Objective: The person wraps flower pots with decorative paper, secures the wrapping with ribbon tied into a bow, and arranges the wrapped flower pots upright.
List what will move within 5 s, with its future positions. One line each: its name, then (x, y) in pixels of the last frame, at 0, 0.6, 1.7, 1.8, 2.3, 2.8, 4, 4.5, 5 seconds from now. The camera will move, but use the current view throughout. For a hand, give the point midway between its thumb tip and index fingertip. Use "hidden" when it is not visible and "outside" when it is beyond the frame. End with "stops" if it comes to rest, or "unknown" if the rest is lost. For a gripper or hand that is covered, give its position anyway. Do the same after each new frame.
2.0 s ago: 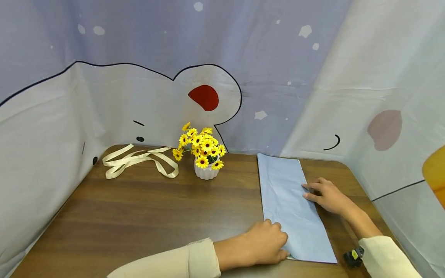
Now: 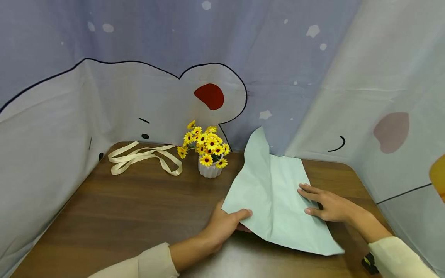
blue wrapping paper: (275, 199) (266, 203) (274, 206) stops
white pot of yellow flowers: (208, 152) (208, 152) (208, 152) (208, 152) (208, 152) (208, 152) (271, 162) (306, 180) (317, 190)
left hand: (249, 205) (231, 223) (243, 207) (243, 207) (223, 188) (209, 164) (254, 170) (282, 182) (293, 189)
right hand: (299, 199) (299, 199) (309, 201) (308, 201) (308, 224) (309, 261) (303, 264) unknown

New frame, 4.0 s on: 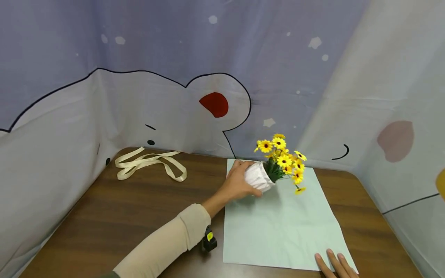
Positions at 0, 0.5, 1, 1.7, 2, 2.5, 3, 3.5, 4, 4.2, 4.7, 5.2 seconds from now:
white pot of yellow flowers: (274, 168) (310, 188) (320, 197) (326, 200) (326, 200) (325, 199) (322, 198) (322, 198) (320, 196) (319, 196) (324, 197) (323, 197)
left hand: (257, 177) (286, 189) (296, 197) (301, 197) (301, 196) (300, 195) (262, 185) (230, 197) (230, 192) (234, 196) stops

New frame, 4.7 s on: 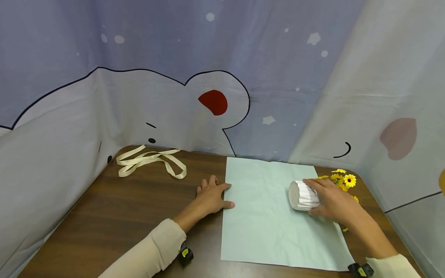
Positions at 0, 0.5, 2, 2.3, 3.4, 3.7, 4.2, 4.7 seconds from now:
blue wrapping paper: (276, 212) (278, 211) (298, 209) (303, 205) (313, 206) (315, 204) (323, 200) (321, 205)
white pot of yellow flowers: (324, 196) (323, 196) (325, 194) (330, 192) (344, 198) (347, 207) (349, 179) (351, 191)
left hand: (232, 193) (235, 192) (287, 190) (294, 188) (295, 187) (296, 188) (295, 189) (297, 192)
right hand: (304, 197) (304, 197) (304, 194) (302, 192) (321, 167) (322, 176) (346, 188) (335, 186)

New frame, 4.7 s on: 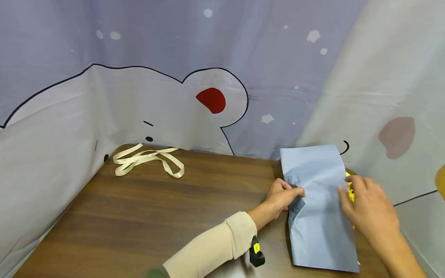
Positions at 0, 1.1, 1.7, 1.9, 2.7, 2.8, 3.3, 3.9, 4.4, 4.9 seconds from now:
blue wrapping paper: (320, 205) (315, 196) (300, 190) (300, 188) (289, 184) (282, 181) (243, 181) (240, 181) stops
white pot of yellow flowers: (350, 191) (326, 169) (304, 162) (303, 161) (292, 156) (284, 153) (247, 153) (244, 155) (241, 156) (239, 156)
left hand: (295, 191) (309, 188) (293, 194) (289, 192) (278, 186) (270, 184) (235, 184) (234, 178) (236, 178) (231, 177)
right hand: (334, 185) (304, 201) (304, 194) (305, 195) (293, 192) (286, 190) (251, 188) (249, 185) (246, 189) (245, 188)

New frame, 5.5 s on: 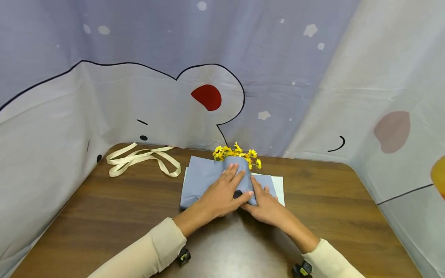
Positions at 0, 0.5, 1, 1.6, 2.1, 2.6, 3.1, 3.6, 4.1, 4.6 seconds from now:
left hand: (246, 179) (249, 181) (247, 181) (246, 180) (239, 182) (231, 183) (230, 186) (192, 176) (201, 174) (195, 183)
right hand: (245, 188) (276, 195) (278, 190) (277, 179) (240, 171) (242, 167) (235, 176) stops

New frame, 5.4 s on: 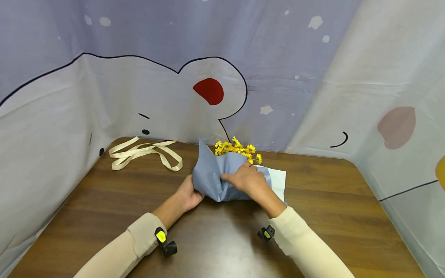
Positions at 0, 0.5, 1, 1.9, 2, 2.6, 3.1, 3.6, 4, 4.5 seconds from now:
blue wrapping paper: (229, 175) (228, 176) (233, 179) (239, 183) (239, 183) (243, 182) (246, 185) (252, 187) (251, 186) (248, 184)
right hand: (234, 171) (235, 171) (234, 170) (243, 166) (243, 167) (250, 173) (252, 170) (248, 160) (249, 156) (252, 167)

